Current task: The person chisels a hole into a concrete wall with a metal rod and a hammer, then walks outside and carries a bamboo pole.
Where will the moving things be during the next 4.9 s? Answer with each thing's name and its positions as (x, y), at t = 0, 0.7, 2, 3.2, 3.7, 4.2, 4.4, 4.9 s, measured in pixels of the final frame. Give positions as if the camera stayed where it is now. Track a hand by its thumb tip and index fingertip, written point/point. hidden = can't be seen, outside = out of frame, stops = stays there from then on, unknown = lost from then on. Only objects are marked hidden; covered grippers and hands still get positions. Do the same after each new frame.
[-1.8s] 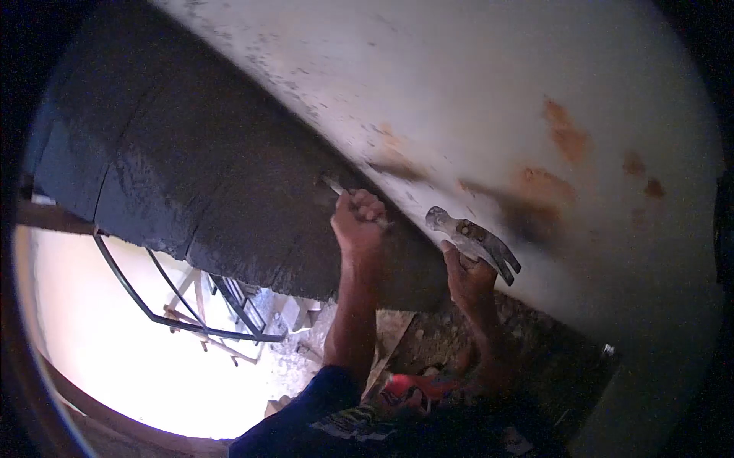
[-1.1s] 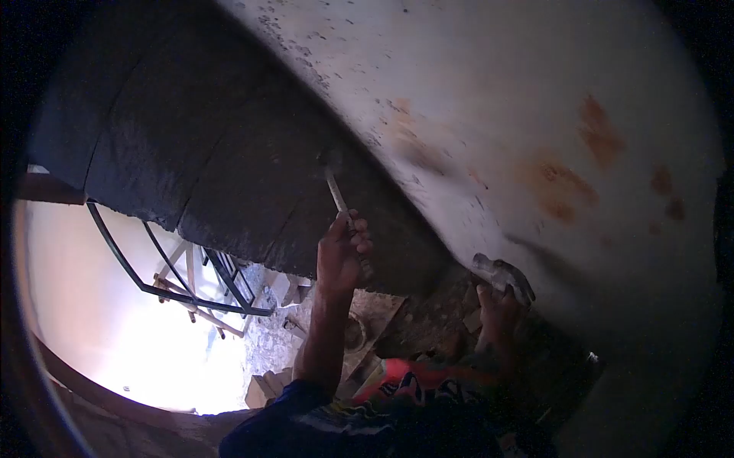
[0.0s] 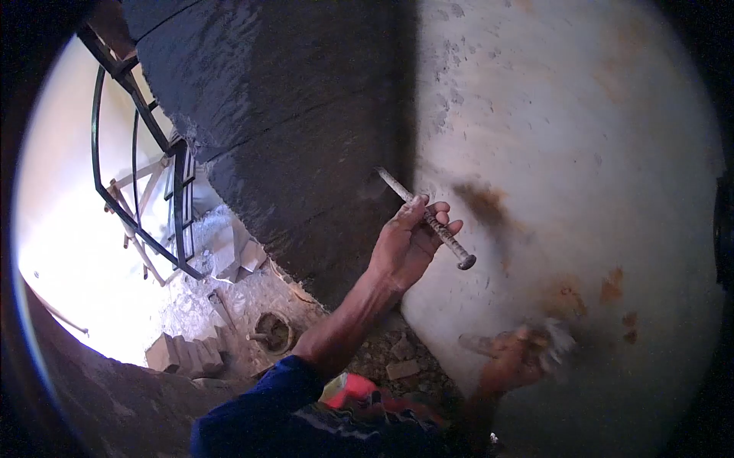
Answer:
metal rod chisel: (424, 214) (422, 199) (420, 199) (416, 199) (412, 201) (411, 205) (410, 205) (395, 210)
claw hammer: (537, 346) (508, 281) (572, 316) (536, 315) (542, 314) (489, 275) (473, 275) (463, 300)
left hand: (417, 201)/(429, 201) (415, 192)/(426, 195) (413, 187)/(422, 190) (406, 186)/(415, 186) (406, 190)/(414, 190) (402, 196)/(412, 196) (403, 194)/(413, 195) (393, 201)/(400, 203)
right hand: (512, 331)/(516, 333) (480, 290)/(487, 289) (537, 302)/(546, 297) (534, 304)/(529, 313) (487, 290)/(491, 288) (468, 277)/(468, 287) (486, 287)/(478, 285) (448, 299)/(453, 294)

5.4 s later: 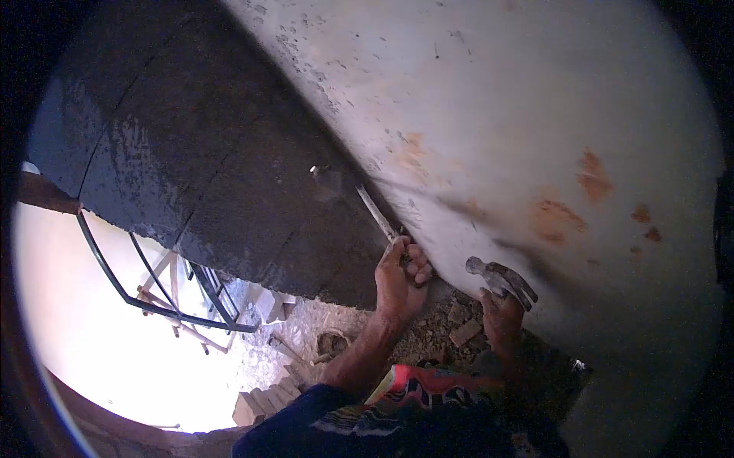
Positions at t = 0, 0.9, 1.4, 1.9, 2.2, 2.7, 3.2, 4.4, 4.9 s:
metal rod chisel: (389, 232) (366, 216) (368, 206) (377, 196) (380, 192) (361, 213) (336, 213) (349, 198) (351, 213)
claw hammer: (501, 282) (497, 274) (527, 262) (550, 267) (525, 284) (510, 256) (431, 337) (455, 288) (455, 288)
left hand: (398, 241)/(406, 241) (377, 216)/(381, 216) (367, 201)/(376, 197) (374, 193)/(383, 187) (376, 190)/(384, 186) (355, 213)/(366, 206) (329, 208)/(342, 203) (343, 190)/(353, 190) (348, 214)/(354, 213)
right hand: (484, 289)/(493, 276) (477, 292)/(490, 279) (503, 274)/(512, 270) (522, 262)/(522, 283) (497, 260)/(498, 267) (484, 251)/(482, 263) (405, 311)/(423, 305) (419, 270)/(436, 262) (443, 293)/(451, 288)

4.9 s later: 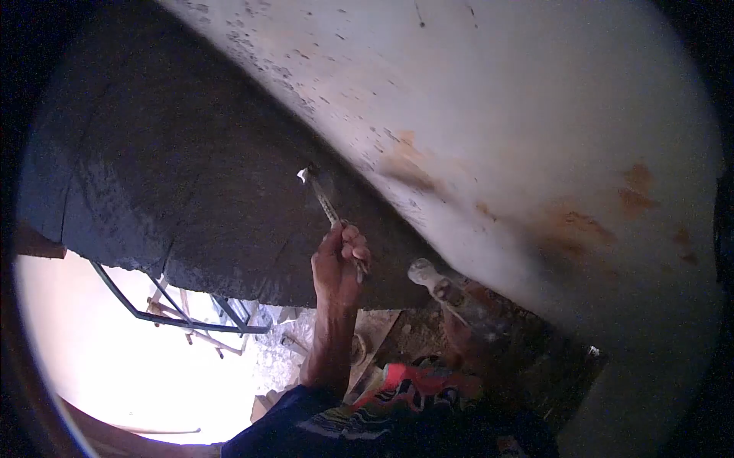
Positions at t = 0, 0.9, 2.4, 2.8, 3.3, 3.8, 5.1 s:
metal rod chisel: (337, 226) (336, 238) (323, 241) (335, 237) (343, 240) (341, 246) (329, 233)
claw hammer: (456, 300) (474, 322) (449, 374) (422, 363) (461, 348) (453, 344) (425, 339)
left hand: (333, 226)/(340, 225) (325, 230)/(337, 231) (312, 232)/(326, 233) (329, 228)/(341, 230) (342, 234)/(349, 233) (336, 242)/(346, 238) (322, 226)/(333, 229)
right hand: (444, 306)/(453, 299) (447, 311)/(461, 306) (426, 333)/(441, 331) (412, 328)/(424, 320) (440, 328)/(449, 324) (426, 327)/(442, 336) (412, 335)/(428, 330)

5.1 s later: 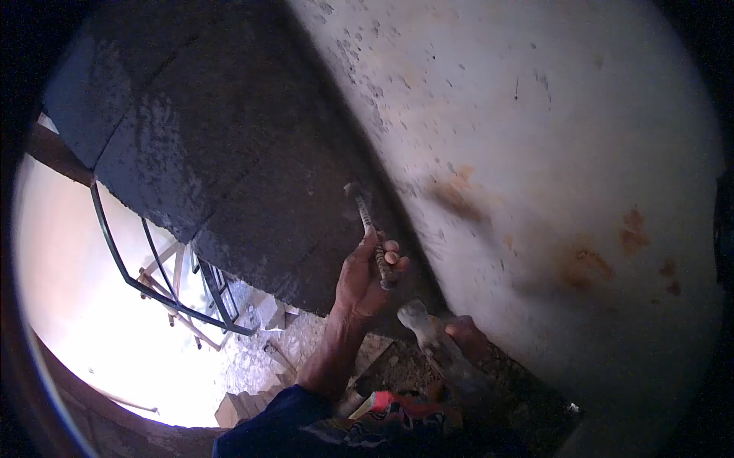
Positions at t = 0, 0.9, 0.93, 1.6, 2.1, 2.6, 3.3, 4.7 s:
metal rod chisel: (373, 240) (363, 230) (364, 231) (370, 236) (379, 265) (376, 274) (372, 271) (364, 258)
claw hammer: (445, 349) (441, 348) (425, 317) (426, 289) (480, 351) (484, 338) (510, 341) (532, 378)
left hand: (367, 233)/(378, 237) (355, 219)/(368, 224) (355, 218)/(369, 224) (364, 215)/(373, 223) (390, 276)/(396, 280) (378, 275)/(385, 269) (371, 270)/(379, 265) (353, 238)/(363, 249)
right hand: (434, 344)/(448, 342) (427, 323)/(440, 315) (421, 311)/(435, 306) (430, 300)/(439, 303) (459, 355)/(474, 339) (476, 349)/(482, 346) (486, 343)/(497, 329) (483, 342)/(493, 338)

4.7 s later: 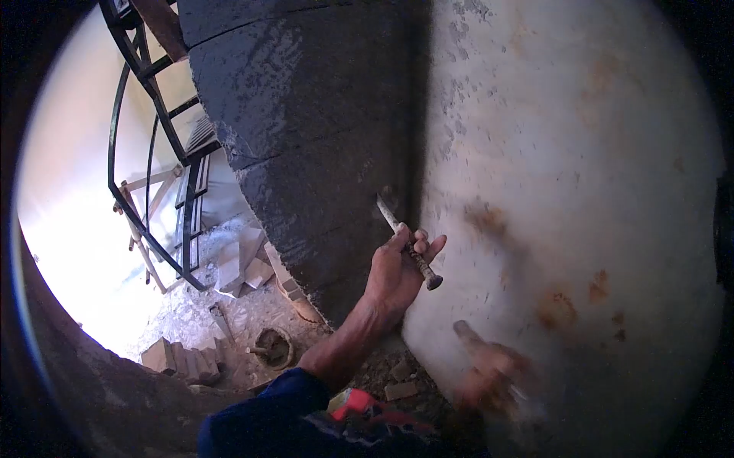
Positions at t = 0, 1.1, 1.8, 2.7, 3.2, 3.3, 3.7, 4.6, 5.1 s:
metal rod chisel: (407, 243) (421, 244) (434, 234) (426, 238) (425, 236) (424, 237) (420, 236) (409, 230) (395, 232)
claw hammer: (499, 376) (485, 328) (509, 336) (481, 300) (510, 330) (514, 351) (468, 308) (448, 304) (453, 335)
left hand: (404, 225)/(411, 235) (423, 240)/(433, 246) (440, 228)/(437, 229) (428, 232)/(426, 232) (424, 229)/(425, 230) (423, 229)/(425, 229) (420, 228)/(423, 229) (413, 226)/(415, 226) (397, 235)/(403, 229)
right hand: (467, 339)/(474, 338) (467, 318)/(474, 312) (490, 317)/(491, 322) (473, 300)/(481, 297) (491, 317)/(497, 310) (498, 322)/(503, 318) (492, 323)/(491, 310) (447, 311)/(448, 312) (441, 323)/(447, 328)

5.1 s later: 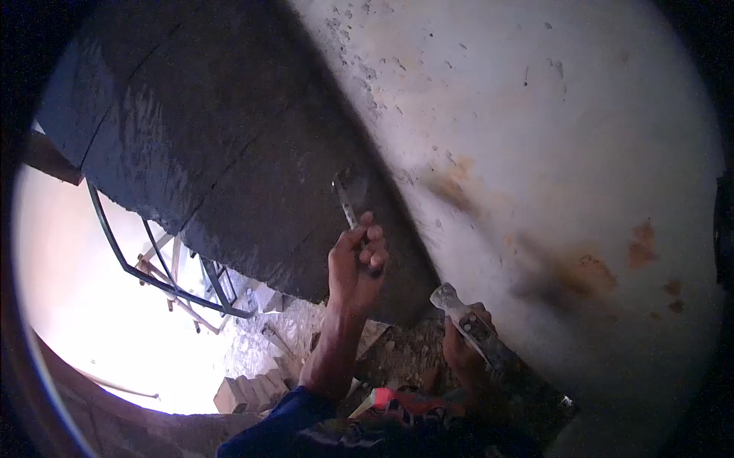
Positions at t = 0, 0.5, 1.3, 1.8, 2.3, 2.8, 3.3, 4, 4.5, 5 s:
metal rod chisel: (357, 228) (373, 262) (363, 246) (353, 230) (338, 222) (352, 226) (352, 241) (364, 370) (313, 423) (276, 418)
claw hammer: (470, 326) (493, 340) (481, 337) (484, 353) (439, 317) (499, 330) (471, 323) (494, 372) (481, 380) (453, 360)
left hand: (359, 231)/(366, 220) (380, 280)/(391, 267) (362, 251)/(380, 244) (366, 224)/(372, 227) (347, 208)/(352, 208) (350, 210)/(355, 217) (353, 235)/(363, 242) (361, 394)/(368, 397) (321, 431)/(330, 433) (280, 421)/(287, 422)
right hand: (452, 315)/(462, 318) (469, 336)/(489, 325) (456, 346)/(464, 335) (453, 338)/(464, 335) (417, 300)/(426, 308) (459, 315)/(466, 311) (451, 315)/(466, 308) (489, 388)/(503, 380) (483, 393)/(491, 382) (453, 377)/(460, 366)

